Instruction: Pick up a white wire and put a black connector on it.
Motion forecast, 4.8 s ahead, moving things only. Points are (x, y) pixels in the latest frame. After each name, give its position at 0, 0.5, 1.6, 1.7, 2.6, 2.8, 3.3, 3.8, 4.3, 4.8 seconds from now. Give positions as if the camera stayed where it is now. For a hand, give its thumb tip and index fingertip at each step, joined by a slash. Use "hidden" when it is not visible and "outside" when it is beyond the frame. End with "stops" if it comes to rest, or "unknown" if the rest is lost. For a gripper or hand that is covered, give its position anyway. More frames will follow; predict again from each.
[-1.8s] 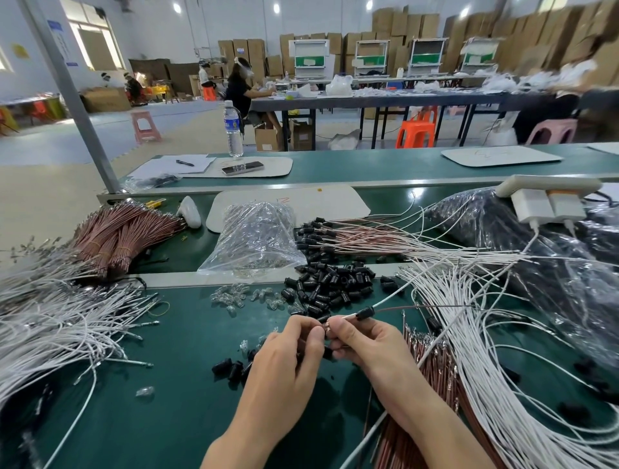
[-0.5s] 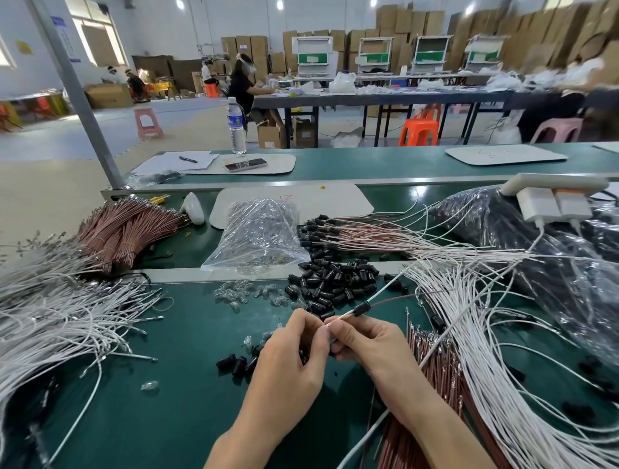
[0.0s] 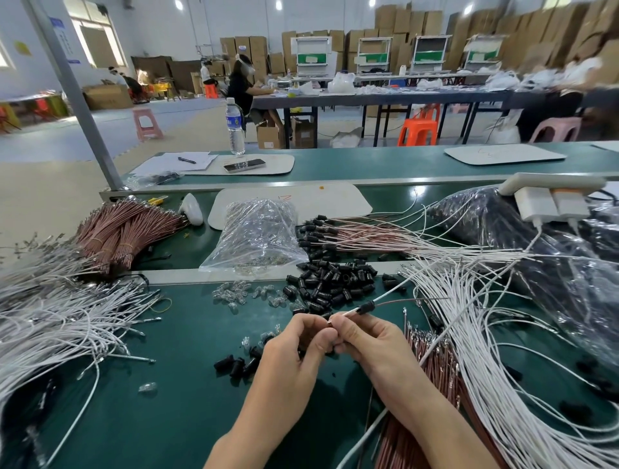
white wire: (391, 292) (392, 298) (400, 299) stops
black connector: (366, 308) (366, 310) (372, 307) stops
small clear plastic insert: hidden hidden hidden (312, 309) (333, 317) (327, 317) (337, 319) stops
left hand: (331, 330)/(336, 332) (332, 329)/(336, 330) (277, 296)/(284, 309) (306, 301)/(315, 321) (330, 326)/(333, 314) (325, 323)/(329, 314) (332, 320)/(340, 323) (336, 323)/(340, 322) (332, 324)/(336, 310) (333, 323)/(333, 310)
right hand: (333, 314)/(323, 318) (335, 314)/(323, 319) (344, 313)/(333, 319) (347, 312)/(334, 318) (346, 311)/(332, 317) (346, 310)/(334, 317) (345, 308)/(332, 313) (338, 308)/(328, 315) (352, 306)/(337, 314) (349, 307)/(333, 317)

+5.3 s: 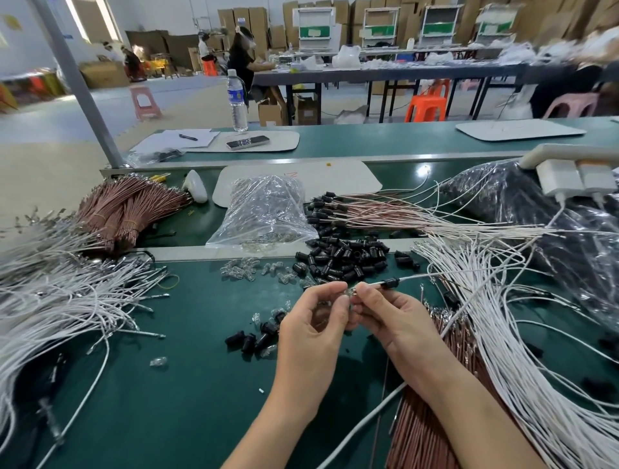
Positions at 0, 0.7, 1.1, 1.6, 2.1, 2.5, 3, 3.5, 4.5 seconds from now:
white wire: (414, 277) (411, 278) (411, 283) (404, 277) (408, 273) (403, 264) (401, 272) (403, 279) (404, 291)
black connector: (390, 283) (387, 286) (385, 290) (379, 286) (381, 283) (368, 276) (357, 294) (349, 295) (327, 295)
thin brown wire: hidden hidden hidden (410, 285) (413, 278) (410, 273) (411, 281) (410, 288) (379, 298)
small clear plastic insert: (349, 292) (347, 297) (343, 300) (342, 297) (346, 298) (334, 287) (344, 299) hidden hidden
left hand: (344, 300)/(348, 288) (345, 304)/(350, 290) (345, 309)/(347, 293) (343, 305)/(346, 292) (345, 310)/(346, 294) (335, 296)/(335, 286) (347, 305)/(348, 292) (340, 305)/(345, 291) (340, 296)/(329, 290)
right hand: (361, 286)/(347, 294) (354, 287)/(341, 294) (354, 291)/(338, 296) (355, 292)/(340, 296) (356, 292)/(344, 294) (384, 270)/(360, 268) (365, 279)/(349, 290) (357, 283)/(345, 288) (357, 289)/(349, 292)

